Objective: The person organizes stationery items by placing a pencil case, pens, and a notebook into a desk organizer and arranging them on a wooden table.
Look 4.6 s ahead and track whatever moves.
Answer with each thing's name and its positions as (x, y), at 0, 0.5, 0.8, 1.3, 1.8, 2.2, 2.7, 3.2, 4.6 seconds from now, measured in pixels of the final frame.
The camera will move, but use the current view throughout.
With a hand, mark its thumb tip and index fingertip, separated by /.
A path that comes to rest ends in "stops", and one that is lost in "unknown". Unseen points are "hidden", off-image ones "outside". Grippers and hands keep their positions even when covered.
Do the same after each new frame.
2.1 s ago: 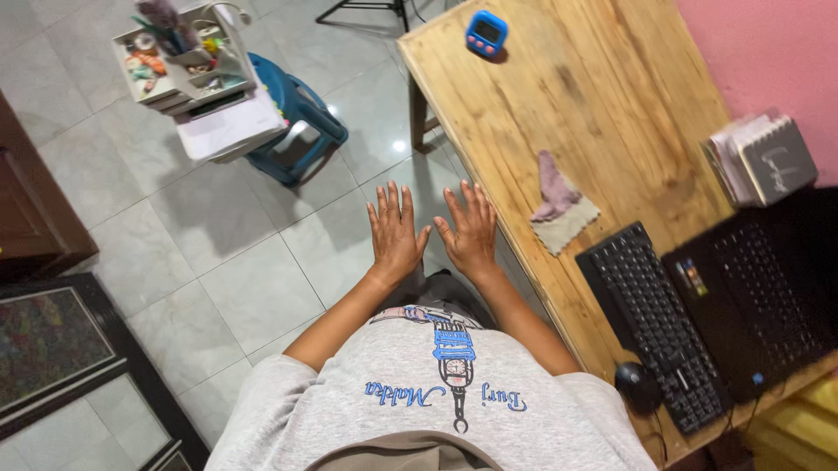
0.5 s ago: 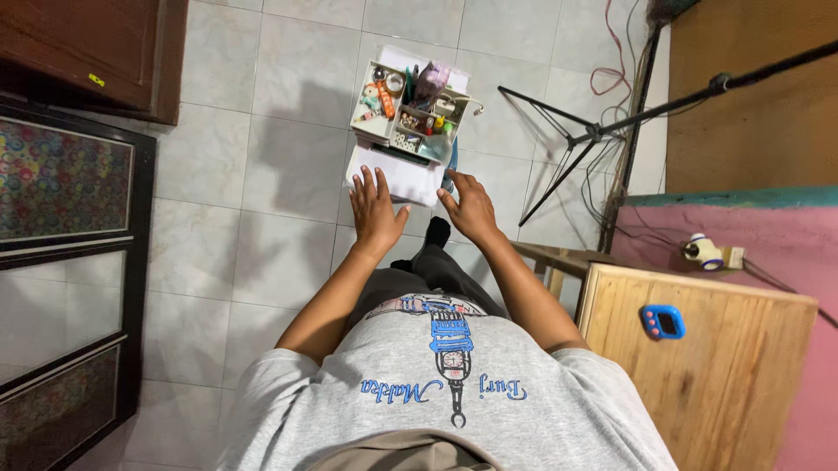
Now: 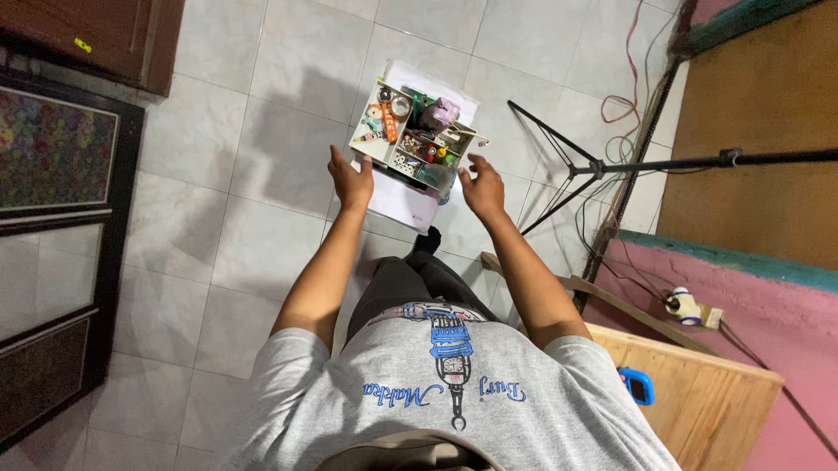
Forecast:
purple Labubu pencil case: (440, 114) (437, 103) (437, 101) (450, 86) (476, 118) (469, 196) (479, 236) (684, 326) (768, 360)
white compartment desk organizer: (412, 137) (403, 120) (406, 118) (542, 86) stops
left hand: (369, 158)/(329, 146) (360, 135)/(349, 125) (367, 134)/(357, 125) (370, 142)/(359, 148) (427, 187)/(435, 187) (410, 201)/(417, 194) (422, 223)/(422, 204) (618, 275)/(614, 255) (701, 304)/(699, 274)
right hand: (461, 171)/(470, 156) (438, 125)/(457, 92) (435, 115)/(448, 94) (458, 95)/(474, 80) (491, 130)/(511, 121) (511, 203)/(512, 199) (518, 247)/(521, 228) (682, 343)/(685, 328) (698, 359)/(722, 360)

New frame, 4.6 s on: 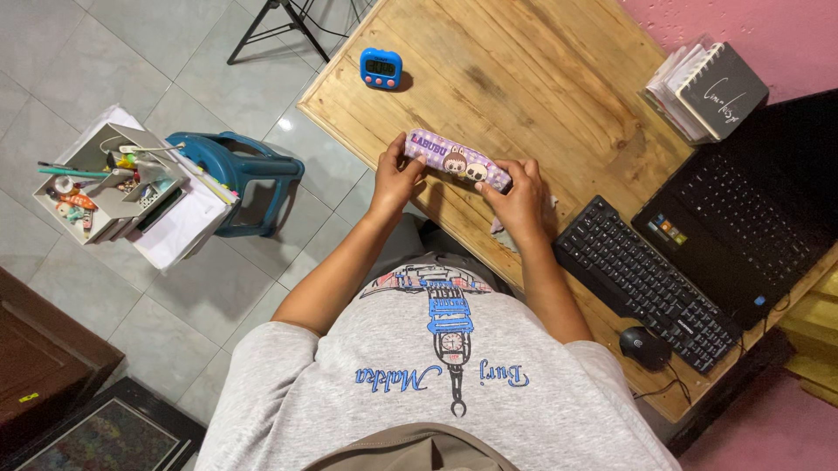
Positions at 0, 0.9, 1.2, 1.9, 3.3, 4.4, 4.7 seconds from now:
purple Labubu pencil case: (457, 161) (499, 223) stops
light blue pen and black pen pair: hidden hidden hidden hidden (209, 248) (200, 299) (240, 260)
left hand: (423, 156)/(407, 133) (395, 218)/(372, 194) (338, 257)/(307, 241) (269, 334)/(240, 330) (242, 268)/(230, 265) (214, 295)/(219, 285) (253, 261)/(258, 251)
right hand: (480, 188)/(496, 166) (417, 230)/(416, 206) (351, 265)/(341, 243) (257, 314)/(240, 292) (222, 242)/(221, 232) (246, 292)/(248, 285) (282, 268)/(287, 261)

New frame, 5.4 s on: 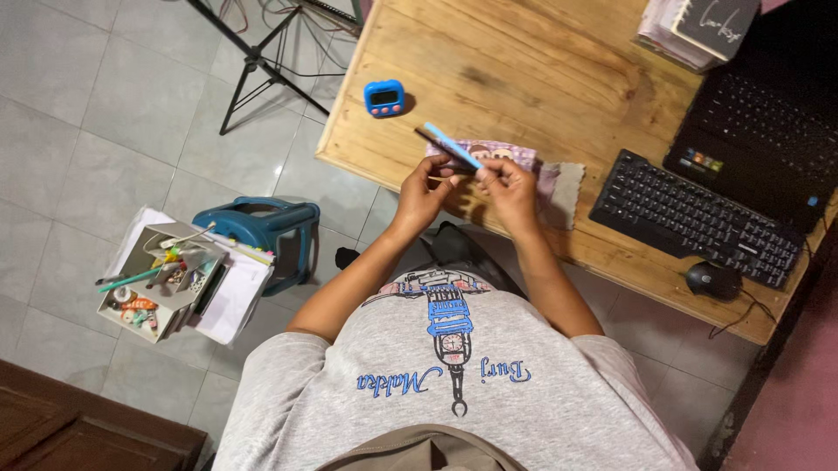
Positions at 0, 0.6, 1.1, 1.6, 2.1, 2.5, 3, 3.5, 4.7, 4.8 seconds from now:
purple Labubu pencil case: (492, 156) (467, 129) (462, 90) (460, 84) (562, 63) stops
light blue pen and black pen pair: (449, 148) (480, 155) (523, 99) (479, 105) (584, 77) stops
left hand: (455, 181)/(448, 160) (444, 150)/(442, 114) (454, 126)/(434, 112) (462, 132)/(447, 112) (449, 152)/(431, 116) (420, 212)/(383, 186) (418, 264)/(369, 260) (415, 290)/(370, 292) (375, 256)/(331, 262) (376, 256)/(332, 263)
right hand: (481, 170)/(479, 163) (513, 162)/(511, 158) (544, 123)/(543, 115) (480, 138)/(487, 120) (456, 142)/(456, 124) (416, 211)/(412, 184) (413, 264)/(395, 234) (405, 294)/(384, 268) (334, 241)/(325, 229) (338, 238)/(323, 217)

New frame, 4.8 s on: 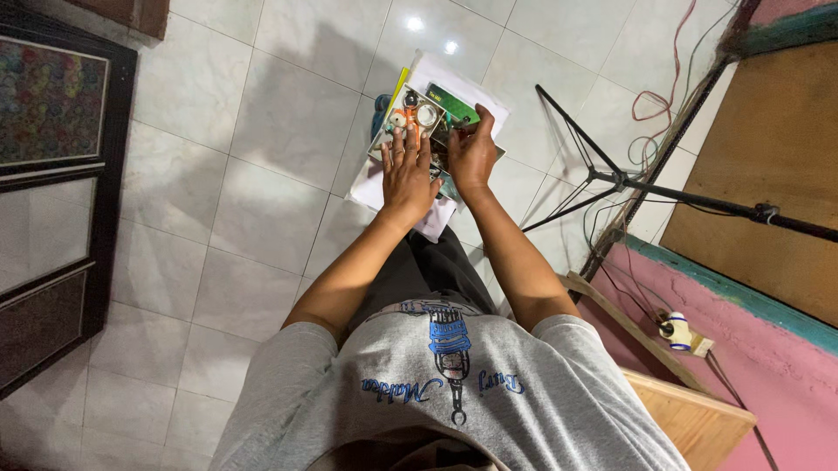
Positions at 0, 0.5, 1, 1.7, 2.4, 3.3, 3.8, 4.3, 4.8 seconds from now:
clear and dark pens pair: hidden (447, 127) (449, 120) (514, 178) (723, 455) (804, 459) outside stops
left hand: (442, 182)/(424, 133) (443, 179)/(426, 129) (439, 168)/(427, 114) (466, 168)/(480, 149) (608, 358)/(629, 351) (646, 366)/(662, 365) (639, 352)/(669, 342) (465, 298)/(468, 262) (387, 275)/(376, 237)
right hand: (453, 133)/(477, 110) (457, 135)/(462, 126) (463, 136)/(468, 128) (512, 179)/(518, 166) (649, 380)/(653, 371) (681, 331)/(692, 328) (678, 333)/(690, 328) (503, 296)/(511, 281) (407, 267)/(412, 251)

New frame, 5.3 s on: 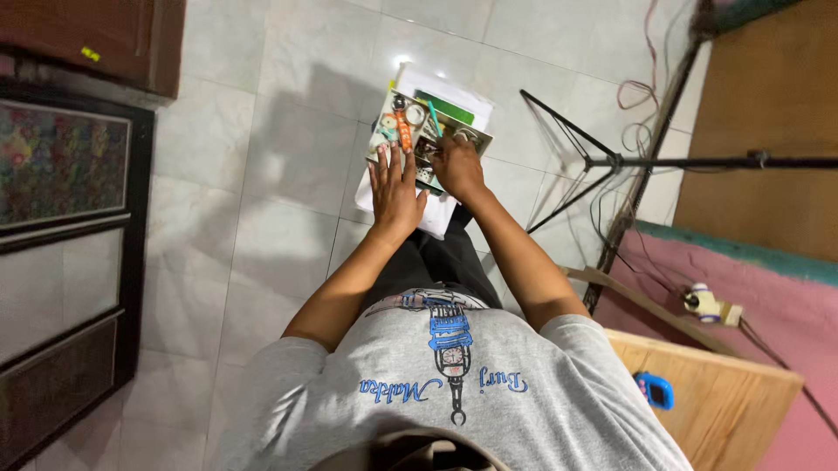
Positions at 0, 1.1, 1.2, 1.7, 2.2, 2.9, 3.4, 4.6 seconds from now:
teal green pen: (435, 119) (463, 149) (468, 159) (491, 238) (640, 283) (664, 292) (700, 298) (700, 298)
left hand: (428, 192)/(409, 147) (442, 181)/(435, 166) (442, 187)/(436, 174) (443, 237)/(435, 226) (556, 272)/(553, 258) (601, 312)/(622, 293) (590, 292)/(631, 260) (353, 191)/(315, 137)
right hand: (435, 160)/(442, 136) (464, 148)/(462, 139) (468, 153)/(467, 146) (537, 199)/(526, 189) (641, 261)/(633, 247) (658, 282)/(680, 284) (660, 276)/(681, 270) (375, 197)/(384, 175)

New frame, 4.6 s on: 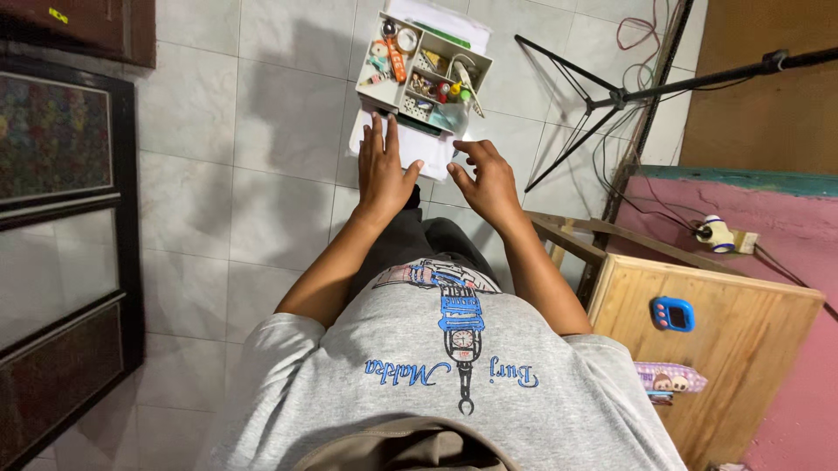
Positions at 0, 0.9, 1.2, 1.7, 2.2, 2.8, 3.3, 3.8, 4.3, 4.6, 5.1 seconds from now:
white compartment desk organizer: (422, 75) (410, 58) (411, 59) (413, 59) (434, 94) (474, 110) (646, 155) (744, 283) (778, 315) (789, 350) (803, 334)
mauve and beige cloth: (652, 328) (652, 328) (652, 328) (652, 328) (652, 328) (652, 328) (652, 328) (675, 348) (701, 368) (757, 368) (750, 364)
left hand: (421, 165)/(389, 115) (361, 73)/(348, 63) (359, 69)/(352, 62) (356, 75)/(354, 59) (369, 86)/(370, 81) (418, 91)/(422, 59) (598, 125)/(607, 125) (733, 250)/(722, 248) (778, 286)/(745, 283) (786, 311)/(758, 317) (783, 307)/(763, 304)
right hand: (449, 166)/(456, 145) (462, 68)/(479, 61) (461, 62)/(470, 66) (470, 67)/(475, 73) (493, 114)/(488, 123) (552, 112)/(551, 107) (726, 267)/(722, 257) (639, 301)/(658, 298) (683, 370)/(682, 367) (714, 362)/(724, 369) (710, 349)/(720, 352)

